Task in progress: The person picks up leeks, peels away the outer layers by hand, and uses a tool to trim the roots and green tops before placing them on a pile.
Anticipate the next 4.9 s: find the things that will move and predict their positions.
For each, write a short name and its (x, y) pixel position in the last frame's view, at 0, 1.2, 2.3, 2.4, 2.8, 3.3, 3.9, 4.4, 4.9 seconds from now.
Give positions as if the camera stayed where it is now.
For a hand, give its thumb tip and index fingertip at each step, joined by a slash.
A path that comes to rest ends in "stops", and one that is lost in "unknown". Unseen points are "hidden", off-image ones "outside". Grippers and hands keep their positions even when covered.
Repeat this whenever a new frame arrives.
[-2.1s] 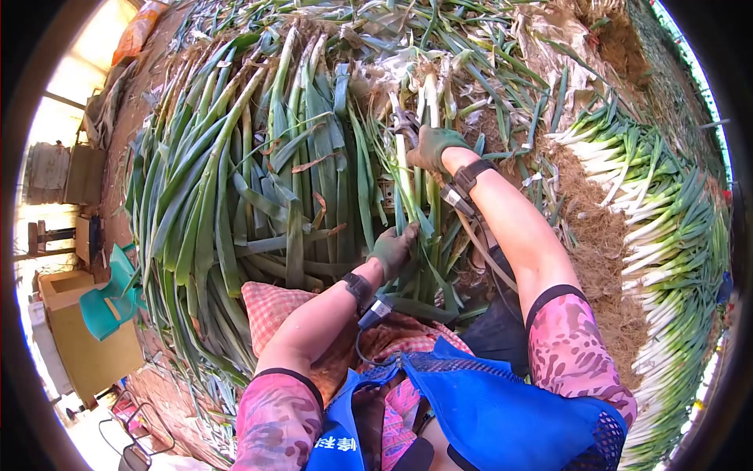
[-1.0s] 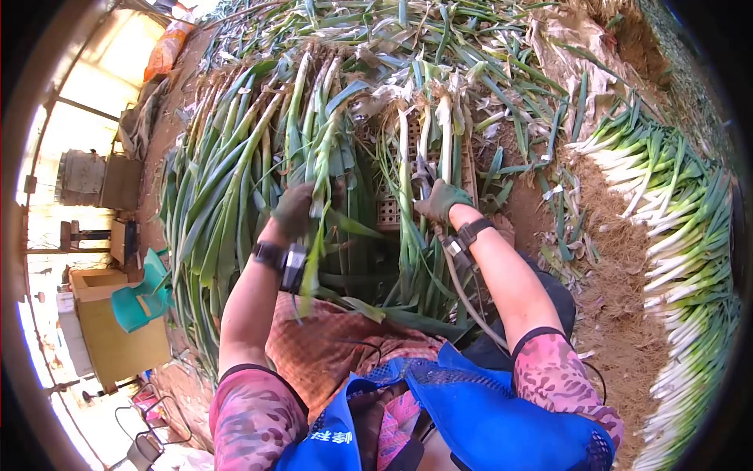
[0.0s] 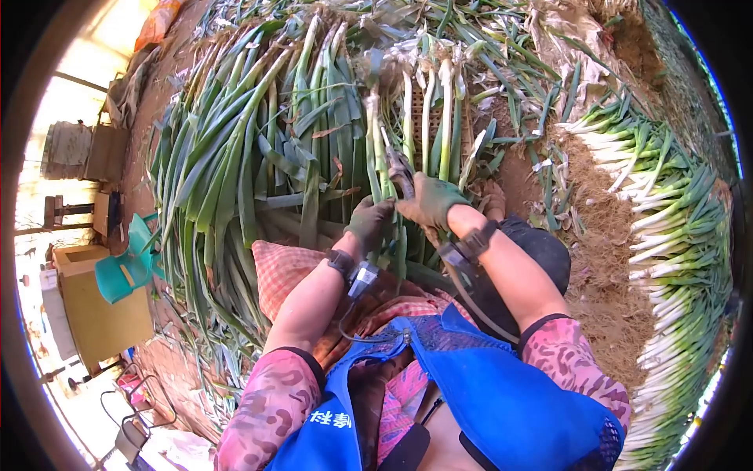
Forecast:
metal air gun with hose: (400, 174) (424, 238) (399, 140) (399, 142) (403, 141) (395, 139) (397, 137) (405, 149) (404, 128)
small bunch of leeks: (379, 162) (387, 171) (402, 181) (403, 182) (410, 187) (411, 186) (411, 179) (403, 158) (403, 158)
left hand: (392, 197)/(394, 195) (407, 213)/(405, 208) (418, 217)/(414, 215) (418, 217)/(415, 216) (423, 234)/(409, 229) (426, 232)/(411, 226) (432, 226)/(426, 217) (326, 115)/(302, 110) (288, 92)/(268, 80)
right hand: (402, 208)/(422, 194) (431, 274)/(449, 253) (404, 168)/(421, 157) (407, 168)/(421, 157) (411, 168)/(423, 157) (405, 165)/(417, 151) (405, 165)/(415, 158) (405, 171)/(420, 169) (398, 147)/(418, 122)

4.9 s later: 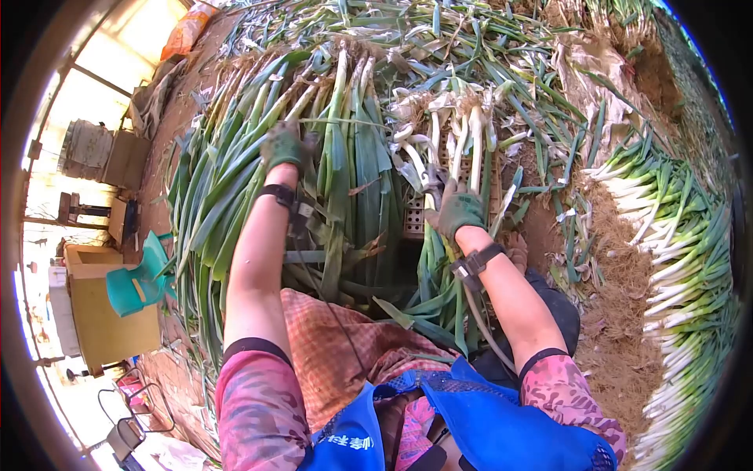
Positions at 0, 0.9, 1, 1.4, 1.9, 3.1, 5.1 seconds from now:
metal air gun with hose: (433, 186) (425, 190) (425, 190) (425, 190) (425, 190) (431, 204) (464, 278)
left hand: (313, 137)/(292, 122) (244, 192)/(261, 179) (245, 193)/(261, 179) (287, 188)/(265, 168) (342, 261)/(332, 258) (336, 293)/(316, 277) (412, 241)/(417, 229)
right hand: (427, 208)/(449, 181) (389, 189)/(374, 188) (390, 188)/(371, 187) (364, 193)/(351, 187) (372, 196)/(358, 188) (429, 245)/(443, 228) (457, 302)/(461, 298)

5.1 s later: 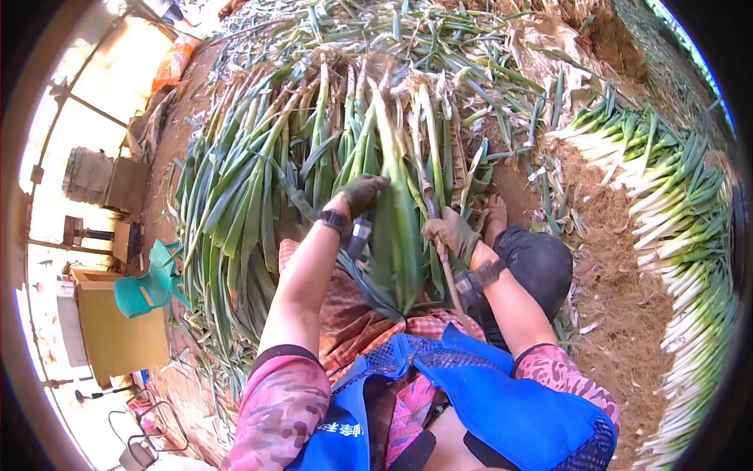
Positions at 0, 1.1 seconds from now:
left hand: (383, 186)/(387, 179) (401, 174)/(412, 182)
right hand: (426, 225)/(431, 224) (435, 244)/(444, 230)

